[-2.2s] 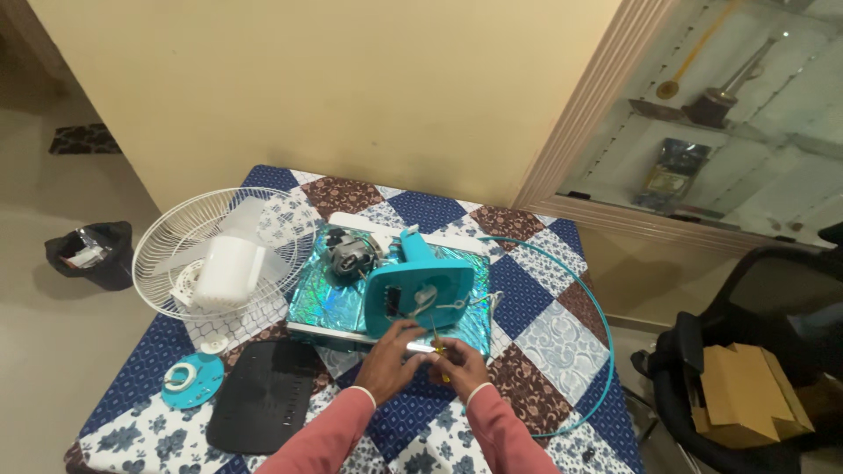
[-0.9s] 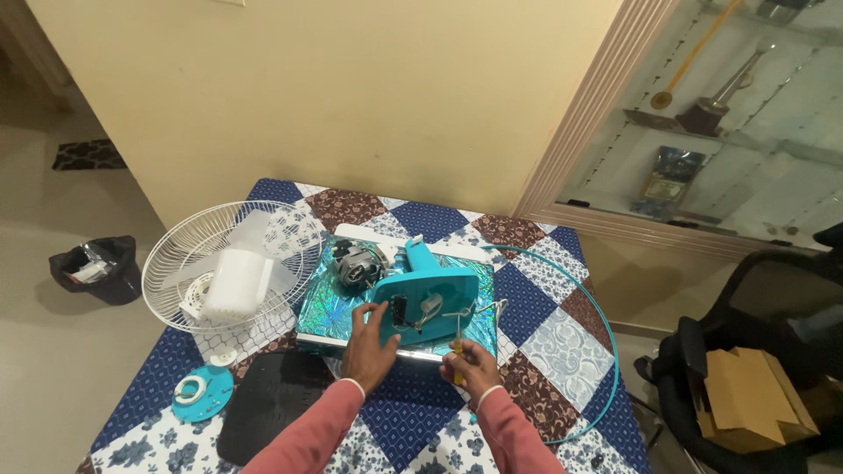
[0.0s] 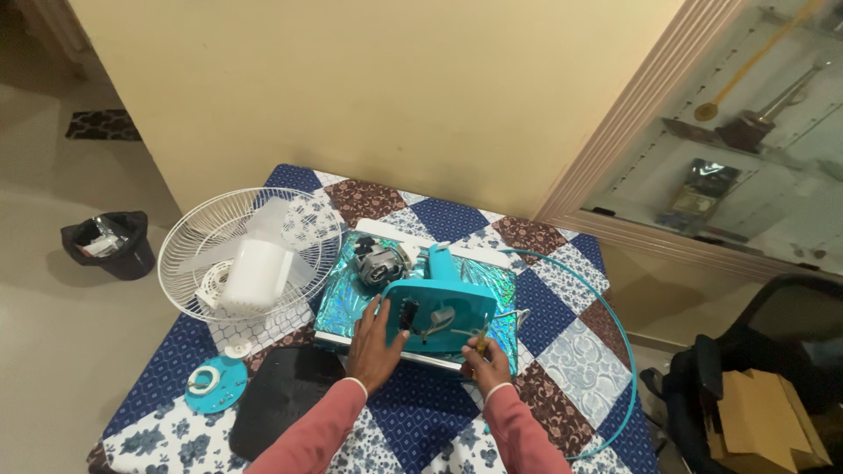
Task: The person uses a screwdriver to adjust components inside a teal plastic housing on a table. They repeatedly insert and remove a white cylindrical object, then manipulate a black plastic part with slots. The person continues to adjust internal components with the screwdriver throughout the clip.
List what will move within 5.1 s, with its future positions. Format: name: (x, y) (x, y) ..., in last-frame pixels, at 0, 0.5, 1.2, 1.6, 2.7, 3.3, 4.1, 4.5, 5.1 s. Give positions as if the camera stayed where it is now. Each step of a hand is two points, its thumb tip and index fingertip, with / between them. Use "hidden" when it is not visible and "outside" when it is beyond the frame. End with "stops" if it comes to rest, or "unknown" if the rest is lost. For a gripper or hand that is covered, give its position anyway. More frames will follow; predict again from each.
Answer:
yellow-handled screwdriver: (481, 344) (472, 350) (496, 354) (457, 340) (444, 334) (478, 365) (493, 346) (499, 326) (504, 324)
black switch block with white buttons: (408, 315) (408, 315) (408, 315) (408, 315) (433, 324) (444, 357) (458, 326) (457, 316) (459, 315)
left hand: (405, 335)/(385, 299) (400, 349)/(389, 317) (409, 358)/(393, 332) (390, 324)/(390, 314) (396, 332)/(394, 311) (426, 368)/(433, 343) (441, 331)/(447, 315) (444, 305)/(438, 301) (446, 302)/(447, 312)
right hand: (466, 349)/(470, 344) (458, 357)/(461, 350) (476, 347)/(484, 348) (440, 340)/(443, 332) (425, 330)/(441, 318) (451, 364)/(461, 352) (478, 331)/(476, 329) (482, 313)/(476, 311) (484, 303)/(473, 312)

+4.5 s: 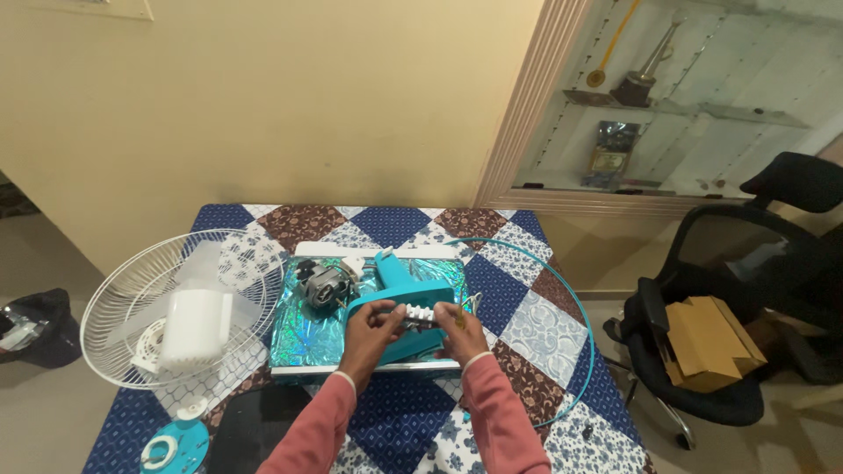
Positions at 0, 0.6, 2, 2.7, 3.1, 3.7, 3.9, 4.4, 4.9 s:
left hand: (401, 309)/(396, 306) (401, 306)/(405, 316) (407, 318)/(407, 327) (407, 311)/(408, 324) (408, 300)/(403, 324) (409, 304)/(404, 326) (400, 299)/(404, 319) (400, 308)/(408, 319) (418, 303)/(408, 315)
right hand: (441, 308)/(436, 308) (440, 298)/(432, 309) (441, 313)/(436, 332) (445, 308)/(440, 322) (441, 314)/(433, 311) stops

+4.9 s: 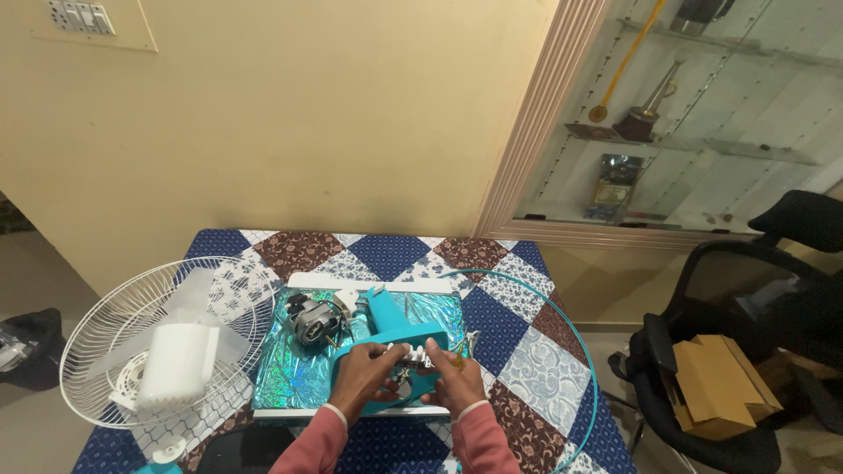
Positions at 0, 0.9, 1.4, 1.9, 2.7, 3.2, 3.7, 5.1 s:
left hand: (405, 347)/(395, 357) (397, 336)/(400, 357) (392, 335)/(394, 357) (389, 337)/(395, 356) (392, 345)/(394, 358) (399, 342)/(401, 361) (392, 353)/(396, 356) (382, 344)/(388, 347)
right hand: (430, 341)/(421, 356) (437, 350)/(423, 343) (429, 360)/(424, 345) (436, 353)/(429, 344) (430, 355)/(428, 349) (421, 344)/(430, 345) (416, 342)/(427, 342) (429, 338)/(426, 343)

